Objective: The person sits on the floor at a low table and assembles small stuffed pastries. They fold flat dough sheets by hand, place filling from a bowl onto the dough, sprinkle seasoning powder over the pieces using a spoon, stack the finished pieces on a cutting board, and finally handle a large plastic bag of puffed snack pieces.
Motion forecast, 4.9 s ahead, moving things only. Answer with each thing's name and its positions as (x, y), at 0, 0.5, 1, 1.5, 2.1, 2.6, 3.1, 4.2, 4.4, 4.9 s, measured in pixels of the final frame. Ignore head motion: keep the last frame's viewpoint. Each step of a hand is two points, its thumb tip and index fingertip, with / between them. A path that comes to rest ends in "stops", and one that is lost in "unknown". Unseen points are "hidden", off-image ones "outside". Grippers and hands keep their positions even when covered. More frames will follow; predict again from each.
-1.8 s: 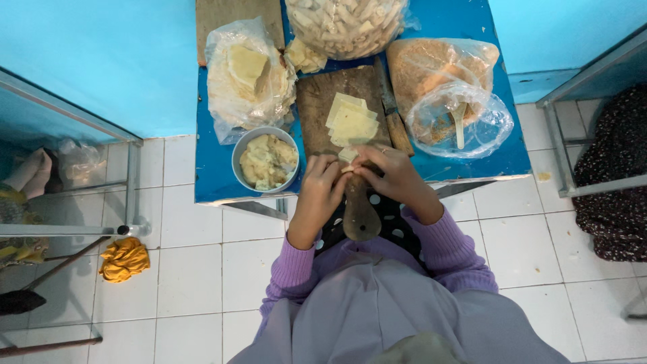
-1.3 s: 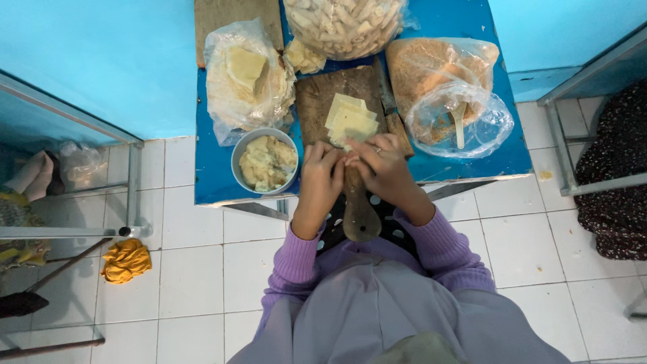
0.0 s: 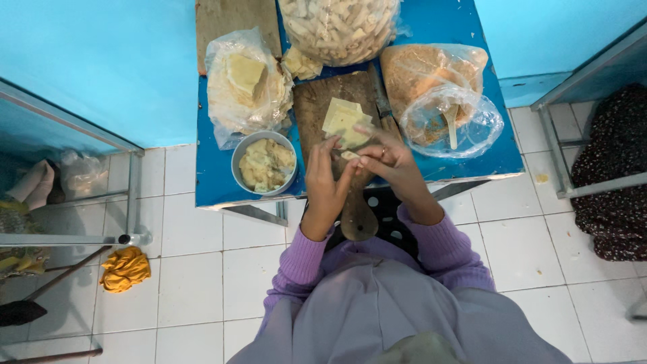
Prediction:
pale yellow dough wrapper: (351, 125) (351, 125) (351, 125) (351, 125) (347, 135) (344, 168) stops
cream plastic spoon: (451, 125) (450, 123) (449, 122) (452, 122) (472, 134) (363, 161) (358, 160) (452, 125) (449, 130) (449, 130)
left hand: (354, 159)/(337, 136) (341, 142)/(326, 132) (336, 141)/(330, 136) (332, 141)/(325, 137) (336, 146)/(332, 143) (323, 173)/(322, 168) (325, 170)/(322, 162) (332, 179)/(340, 170) stops
right hand: (362, 161)/(359, 127) outside (446, 141)/(465, 120) (453, 128)/(459, 117) (504, 145)/(517, 130) (392, 155)/(394, 142) (387, 161)/(396, 146) (462, 138)/(490, 119) (373, 168)/(380, 147) (354, 168)/(364, 137)

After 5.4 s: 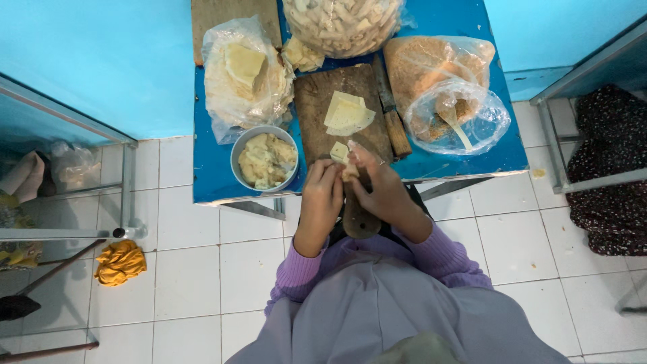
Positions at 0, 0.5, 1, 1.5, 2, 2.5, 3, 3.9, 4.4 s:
pale yellow dough wrapper: (343, 159) (341, 156) (341, 154) (340, 152) (339, 156) (333, 146) (341, 145) hidden hidden
left hand: (338, 175)/(342, 166) (344, 179)/(343, 168) (338, 167)/(338, 163) (339, 168)/(338, 163) (334, 160)/(335, 156) (331, 162)/(329, 142) (342, 158)/(324, 131) (343, 133)/(328, 125) (336, 121)/(326, 118)
right hand: (353, 180)/(354, 146) (357, 174)/(354, 145) (352, 162)/(348, 142) (349, 162)/(343, 144) (345, 164)/(338, 145) (347, 157)/(335, 140) (349, 150)/(356, 108) unknown

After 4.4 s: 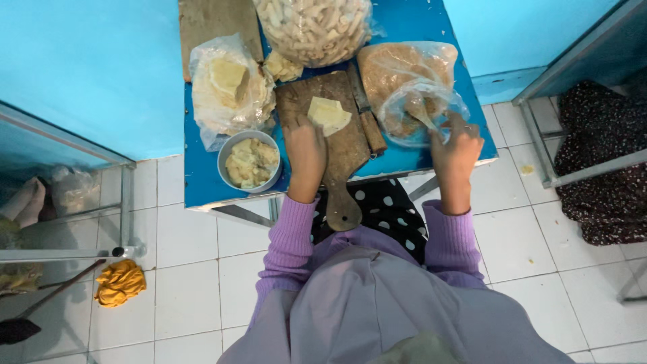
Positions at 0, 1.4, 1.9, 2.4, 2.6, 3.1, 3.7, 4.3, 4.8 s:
pale yellow dough wrapper: (329, 115) (327, 158) (322, 162) (321, 160) (322, 162) (323, 160) (321, 159) (320, 159) (317, 155)
cream plastic spoon: (426, 119) (372, 151) (344, 161) (338, 164) (421, 133) (424, 121) stops
left hand: (319, 127)/(309, 125) (320, 166)/(305, 150) (313, 171)/(295, 155) (309, 174)/(292, 156) (309, 175)/(294, 156) (317, 173)/(309, 157) (323, 180)/(323, 174) (323, 180)/(325, 171) (323, 181)/(320, 168)
right hand: (432, 133)/(446, 114) (407, 146)/(413, 130) (369, 158)/(376, 142) (372, 167)/(377, 161) (443, 140)/(458, 131) (353, 167)/(359, 144) (342, 166)/(338, 138) (339, 162)/(335, 132) (330, 180)/(322, 148)

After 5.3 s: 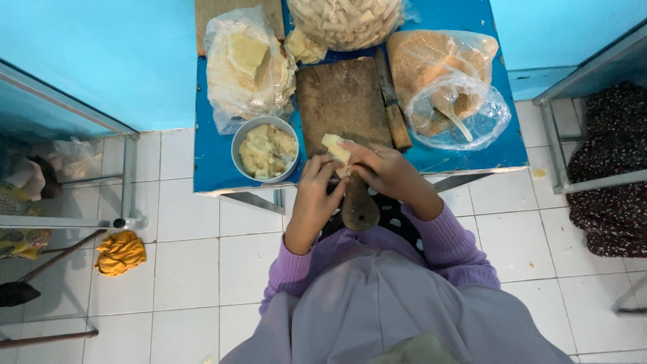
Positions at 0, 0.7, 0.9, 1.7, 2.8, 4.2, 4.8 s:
left hand: (345, 179)/(340, 166) (339, 170)/(336, 162) (336, 166)/(335, 159) (336, 164)/(334, 159) (328, 152)/(324, 138) (337, 136)/(335, 130) (356, 138)/(349, 125)
right hand: (355, 170)/(343, 139) (349, 162)/(339, 138) (348, 159)/(335, 133) (345, 159)/(328, 129) (334, 149)/(323, 128) (436, 3)/outside (364, 158)/(365, 114)

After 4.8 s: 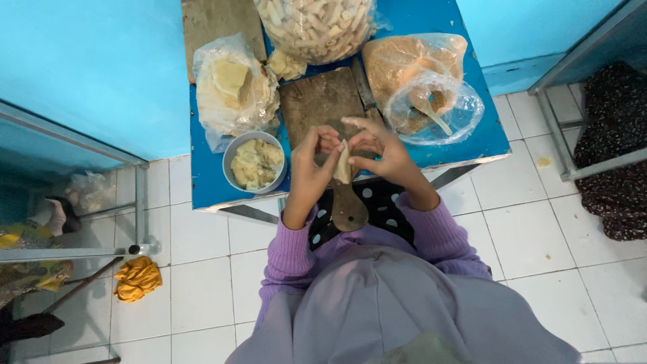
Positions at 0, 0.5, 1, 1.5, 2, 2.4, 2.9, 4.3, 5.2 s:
pale yellow dough wrapper: (343, 163) (343, 142) (343, 142) (343, 142) (339, 144) (336, 150) (337, 150) (335, 144) (334, 142)
cream plastic spoon: (435, 115) (432, 111) (430, 108) (431, 116) (434, 118) (414, 131) (346, 150) (427, 113) (427, 113)
left hand: (341, 145)/(333, 133) (325, 144)/(312, 135) (327, 149)/(319, 145) (330, 150)/(322, 145) (322, 156)/(318, 146) (324, 162)/(315, 146) (323, 159)/(311, 149) (338, 157)/(334, 151) (338, 161)/(335, 154)
right hand: (352, 163)/(349, 121) (401, 124)/(406, 105) (445, 119)/(453, 102) (440, 118)/(453, 88) (458, 119)/(478, 88) (437, 132)/(457, 107) (375, 158)/(372, 149) (345, 147)/(341, 118) (351, 160)/(341, 136)

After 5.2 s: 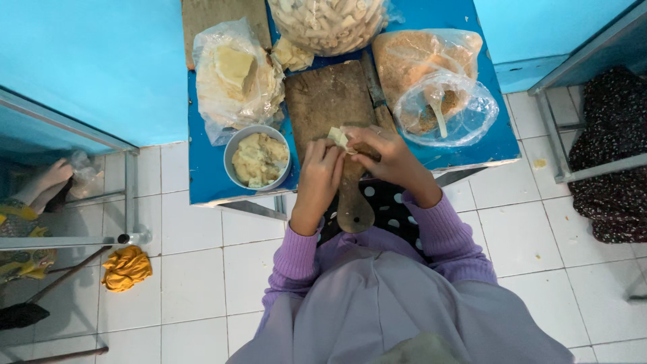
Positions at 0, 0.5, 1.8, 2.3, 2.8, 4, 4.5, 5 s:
pale yellow dough wrapper: (340, 139) (337, 136) (328, 128) hidden hidden hidden hidden hidden
large clear bag of rolled snacks: (329, 21) (329, 21) (329, 21) (329, 21) outside outside outside outside
left hand: (343, 158)/(340, 150) (338, 152)/(337, 147) (325, 140)/(322, 122) (299, 151)/(297, 133) outside unknown
right hand: (356, 157)/(348, 132) (347, 146)/(338, 127) (347, 143)/(330, 113) (345, 141)/(315, 117) outside outside unknown

